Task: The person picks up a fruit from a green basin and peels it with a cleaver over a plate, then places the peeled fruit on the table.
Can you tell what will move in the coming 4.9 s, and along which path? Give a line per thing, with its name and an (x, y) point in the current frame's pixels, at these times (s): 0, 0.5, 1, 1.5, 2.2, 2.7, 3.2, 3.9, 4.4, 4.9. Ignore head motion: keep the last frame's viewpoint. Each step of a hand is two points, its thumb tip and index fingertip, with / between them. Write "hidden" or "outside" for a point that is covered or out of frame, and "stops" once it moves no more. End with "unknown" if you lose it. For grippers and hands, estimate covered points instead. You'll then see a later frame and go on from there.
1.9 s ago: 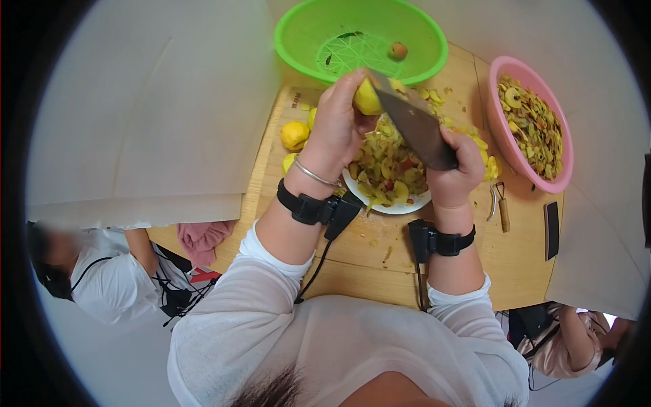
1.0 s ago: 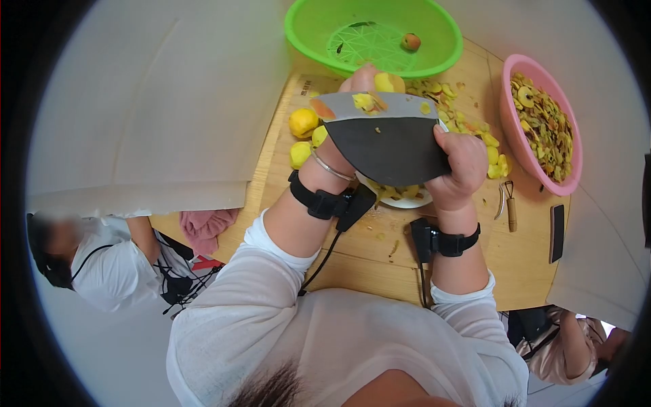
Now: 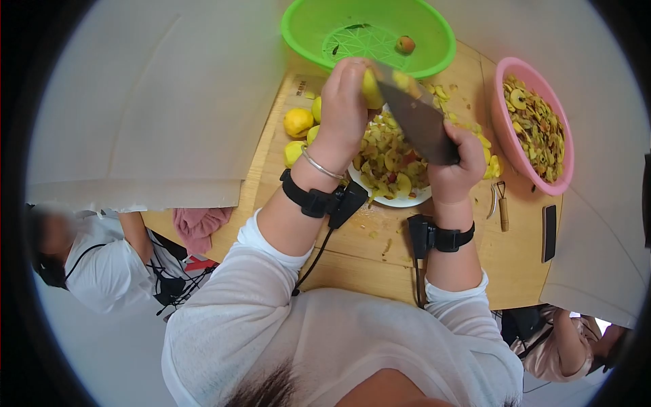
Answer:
black cleaver with silver edge: (417, 117) (384, 134) (397, 127) (432, 102) (430, 103) (432, 101) (412, 115) (373, 138) (378, 134) (389, 125)
left hand: (357, 62)/(374, 67) (396, 103)/(380, 67) (381, 90)/(375, 76) (341, 64)/(366, 71) (327, 57)/(377, 74) (315, 52)/(378, 71) (348, 50)/(384, 70) (366, 62)/(397, 91) (362, 59)/(392, 84) (350, 52)/(388, 79)
right hand: (437, 133)/(444, 127) (422, 141)/(432, 133) (431, 135)/(437, 130) (444, 134)/(449, 124) (443, 132)/(449, 124) (443, 133)/(449, 123) (435, 132)/(444, 127) (421, 146)/(425, 131) (420, 138)/(428, 131) (425, 133)/(436, 129)

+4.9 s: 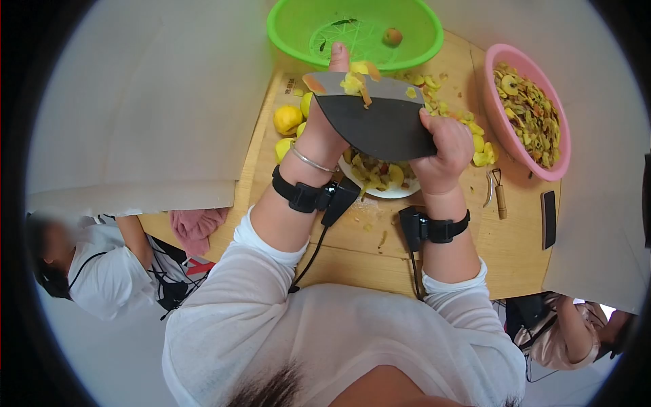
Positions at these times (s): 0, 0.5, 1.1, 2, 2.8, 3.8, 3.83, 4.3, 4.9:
partly peeled yellow fruit: (363, 71) (352, 77) (364, 76) (364, 78) (366, 74) (352, 70) (349, 73) (362, 76) (365, 74)
black cleaver with silver edge: (375, 116) (415, 91) (367, 124) (414, 91) (377, 118) (400, 103) (397, 105) (363, 125) (367, 121)
left hand: (332, 46)/(372, 70) (323, 42)/(363, 66) (383, 90)/(364, 63) (344, 51)/(365, 59) (365, 67)/(370, 70) (326, 43)/(363, 55) (327, 44)/(364, 56) (368, 87)/(357, 55) (379, 93)/(374, 64)
right hand: (413, 122)/(423, 117) (434, 118)/(440, 111) (406, 129)/(416, 121) (435, 122)/(438, 110) (410, 128)/(419, 118) (422, 124)/(428, 114) (420, 125)/(427, 115) (404, 133)/(413, 120) (409, 129)/(415, 117)

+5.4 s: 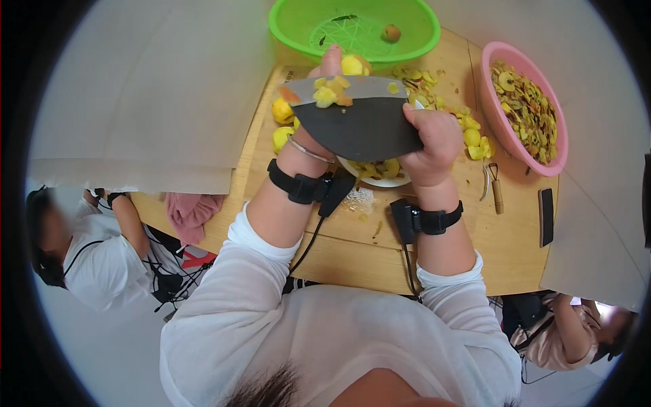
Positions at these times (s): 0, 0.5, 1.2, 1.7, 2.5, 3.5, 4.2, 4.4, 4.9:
black cleaver with silver edge: (356, 117) (364, 114) (361, 119) (374, 111) (375, 108) (350, 126) (405, 85) (379, 97) (416, 78)
left hand: (373, 83)/(350, 48) (369, 77)/(358, 54) (368, 82)/(358, 56) (335, 53)/(358, 68) (321, 46)/(354, 61) (364, 83)/(352, 55) (335, 47)/(366, 61) (319, 47)/(354, 49) (343, 48)/(368, 69)
right hand: (400, 120)/(406, 112) (399, 120)/(406, 109) (399, 123)/(408, 112) (402, 114)/(411, 112) (410, 115)/(420, 103) (400, 126)/(402, 112) (419, 114)/(428, 102) (407, 111)/(420, 102) (428, 113)/(438, 101)

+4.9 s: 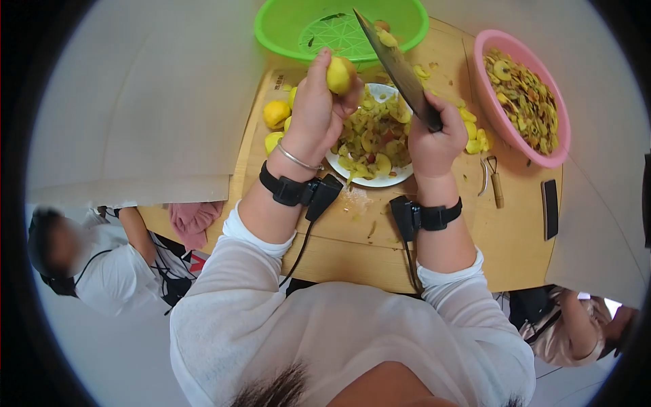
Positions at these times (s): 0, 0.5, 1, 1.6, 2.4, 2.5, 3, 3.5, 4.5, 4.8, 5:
black cleaver with silver edge: (401, 74) (341, 118) (338, 117) (335, 121) (349, 112) (349, 112) (400, 77) (339, 124) (345, 117) (351, 114) (351, 114)
left hand: (321, 51)/(349, 69) (322, 74)/(331, 53) (315, 75)/(343, 60) (309, 98)/(331, 60) (310, 60)/(343, 65) (308, 60)/(341, 63) (313, 56)/(349, 74) (348, 94)/(334, 58) (321, 72)/(333, 60) (329, 72)/(333, 57) (327, 71)/(332, 55)
right hand: (416, 109)/(424, 96) (379, 123)/(388, 109) (382, 123)/(388, 108) (379, 123)/(385, 111) (389, 115)/(396, 110) (390, 115)/(396, 109) (420, 110)/(424, 96) (382, 124)/(386, 109) (389, 117)/(394, 108) (392, 113)/(399, 110) (391, 112)/(399, 109)

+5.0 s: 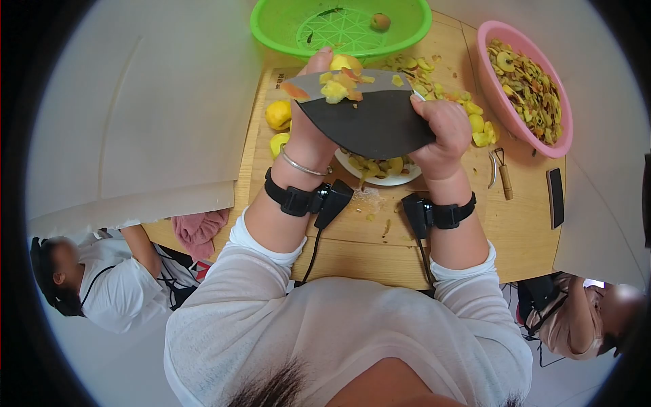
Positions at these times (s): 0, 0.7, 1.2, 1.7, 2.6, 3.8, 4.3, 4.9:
partly peeled yellow fruit: (346, 65) (352, 79) (348, 67) (355, 67) (344, 73) (351, 64) (342, 58) (336, 67)
black cleaver with silver edge: (364, 112) (401, 75) (354, 120) (358, 117) (393, 82) (362, 113) (374, 101) (396, 86)
left hand: (337, 67)/(340, 50) (331, 51)/(350, 62) (349, 80)/(351, 56) (364, 89)/(355, 53) (320, 48)/(346, 57) (322, 52)/(359, 62) (309, 48)/(344, 58) (314, 46)/(343, 63)
right hand: (405, 109)/(414, 106) (427, 105)/(430, 94) (398, 118)/(406, 106) (401, 114)/(408, 105) (424, 110)/(426, 95) (405, 112)/(414, 104) (407, 112)/(418, 99) (417, 108)/(426, 97)

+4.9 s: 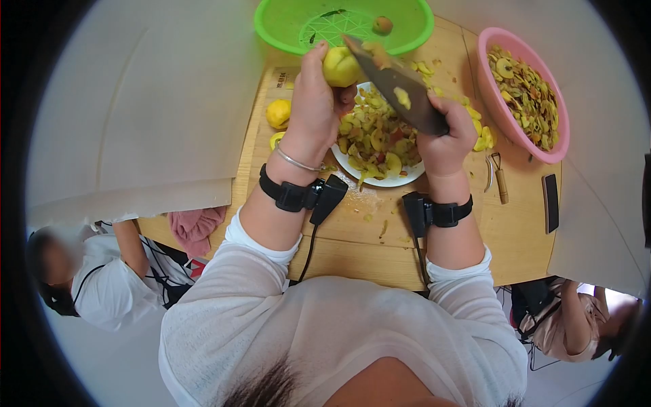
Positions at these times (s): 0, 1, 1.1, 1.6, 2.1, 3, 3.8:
partly peeled yellow fruit: (342, 67) (354, 67) (354, 68) (355, 67) (352, 60) (345, 74) (360, 61)
black cleaver with silver edge: (399, 89) (365, 117) (361, 122) (365, 115) (379, 101) (394, 96) (376, 107)
left hand: (320, 45)/(348, 63) (362, 73)/(352, 68) (367, 77)/(350, 63) (359, 73)/(349, 67) (339, 63)/(352, 64) (322, 44)/(361, 42) (338, 46)/(365, 54)
right hand: (419, 111)/(428, 100) (403, 119)/(415, 109) (402, 120)/(411, 111) (404, 119)/(414, 108) (408, 112)/(420, 106) (418, 109)/(431, 100) (405, 114)/(420, 104)

